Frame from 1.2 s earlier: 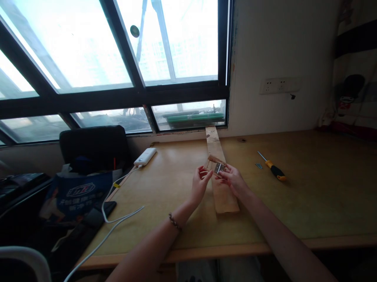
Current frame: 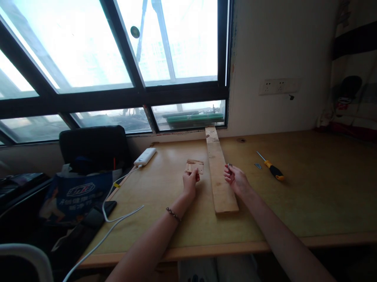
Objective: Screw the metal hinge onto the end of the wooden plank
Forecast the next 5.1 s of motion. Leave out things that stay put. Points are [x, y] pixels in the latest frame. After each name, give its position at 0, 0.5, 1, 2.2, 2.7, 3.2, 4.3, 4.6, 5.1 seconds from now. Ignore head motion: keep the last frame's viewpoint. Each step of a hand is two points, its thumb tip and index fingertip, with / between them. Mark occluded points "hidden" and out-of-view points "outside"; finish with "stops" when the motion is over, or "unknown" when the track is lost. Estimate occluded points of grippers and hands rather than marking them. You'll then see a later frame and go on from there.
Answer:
metal hinge: [229, 168] [233, 168] [237, 164] [231, 167] [231, 167] [221, 155] [208, 154] stops
small wooden block: [195, 167] [192, 164] [198, 156] stops
left hand: [198, 168]/[197, 173] [195, 165]/[195, 163] [201, 157]/[201, 157] [202, 156]/[203, 157] [202, 157]/[202, 157] [205, 157]/[203, 159] [206, 156]/[205, 156] stops
right hand: [228, 167]/[228, 167] [235, 164]/[231, 163] [238, 163]/[235, 161] [232, 163]/[232, 161] [230, 163]/[231, 164] [219, 153]/[221, 154] [208, 153]/[209, 152] stops

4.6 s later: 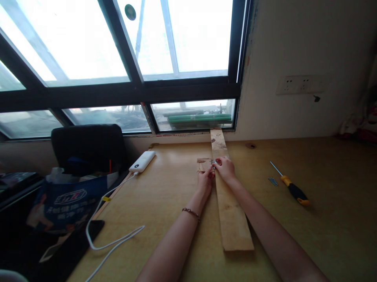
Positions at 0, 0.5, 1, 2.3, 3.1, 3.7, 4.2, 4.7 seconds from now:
right hand: [214, 163]/[215, 161] [214, 163]/[215, 162] [214, 163]/[215, 161] [228, 160]/[228, 159] [274, 179]/[273, 180] [274, 181]/[273, 182] [262, 171]/[262, 173] [262, 172]/[265, 169]

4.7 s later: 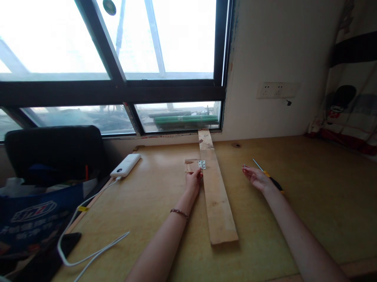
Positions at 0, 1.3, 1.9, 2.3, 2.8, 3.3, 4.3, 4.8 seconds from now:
small metal screw: [244, 167] [202, 162] [200, 163] [200, 163] [200, 163] hidden hidden hidden
small metal screw: hidden hidden hidden hidden hidden hidden [253, 176] [222, 161]
right hand: [245, 169]/[247, 166] [201, 161]/[202, 160] [200, 161]/[200, 161] [200, 162]/[200, 162] [200, 162]/[200, 159] [259, 168]/[258, 168] [256, 177]/[254, 177] [221, 163]/[221, 161]

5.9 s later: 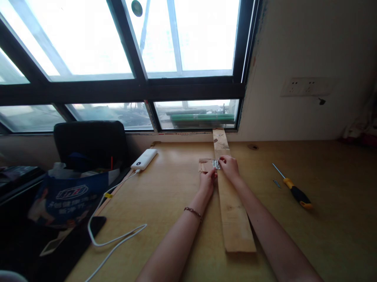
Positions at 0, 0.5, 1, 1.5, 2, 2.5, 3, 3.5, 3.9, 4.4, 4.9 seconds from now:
right hand: [220, 160]/[218, 159] [219, 161]/[218, 160] [220, 160]/[218, 161] [218, 161]/[219, 163] [218, 161]/[217, 161] [218, 161]/[218, 162] [217, 163]/[218, 161] [248, 163]/[245, 163] [282, 182]/[280, 181] [277, 184]/[276, 184] [275, 183]/[275, 185]

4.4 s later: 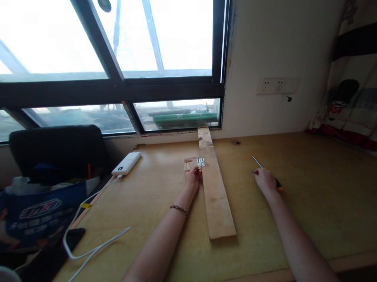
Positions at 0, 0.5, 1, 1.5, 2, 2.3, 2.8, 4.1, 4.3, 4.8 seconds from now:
small metal screw: hidden [252, 173] [243, 167] [202, 161] [199, 164] [199, 164] [199, 164] hidden hidden hidden
right hand: [256, 174]/[255, 174] [254, 174]/[254, 176] [243, 168]/[244, 165] [201, 161]/[202, 161] [200, 164]/[199, 164] [200, 165]/[199, 164] [200, 165]/[199, 165] [263, 171]/[263, 172] [257, 173]/[258, 174] [252, 173]/[250, 172]

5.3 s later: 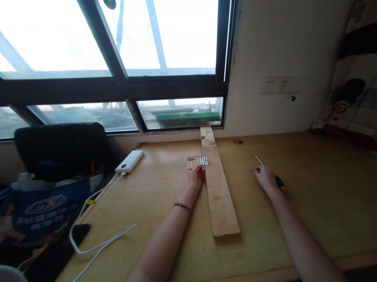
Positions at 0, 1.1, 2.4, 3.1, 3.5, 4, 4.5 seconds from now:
yellow and black screwdriver: [274, 177] [226, 186] [219, 187] [225, 194] [179, 143] [169, 143] [177, 143]
left hand: [201, 165]/[199, 164] [201, 166]/[199, 165] [200, 164]/[199, 167] [230, 192]/[237, 195] [187, 148]/[186, 140] [174, 134]/[173, 141] [183, 135]/[180, 141]
right hand: [256, 171]/[256, 170] [222, 179]/[228, 175] [203, 168]/[201, 153] stops

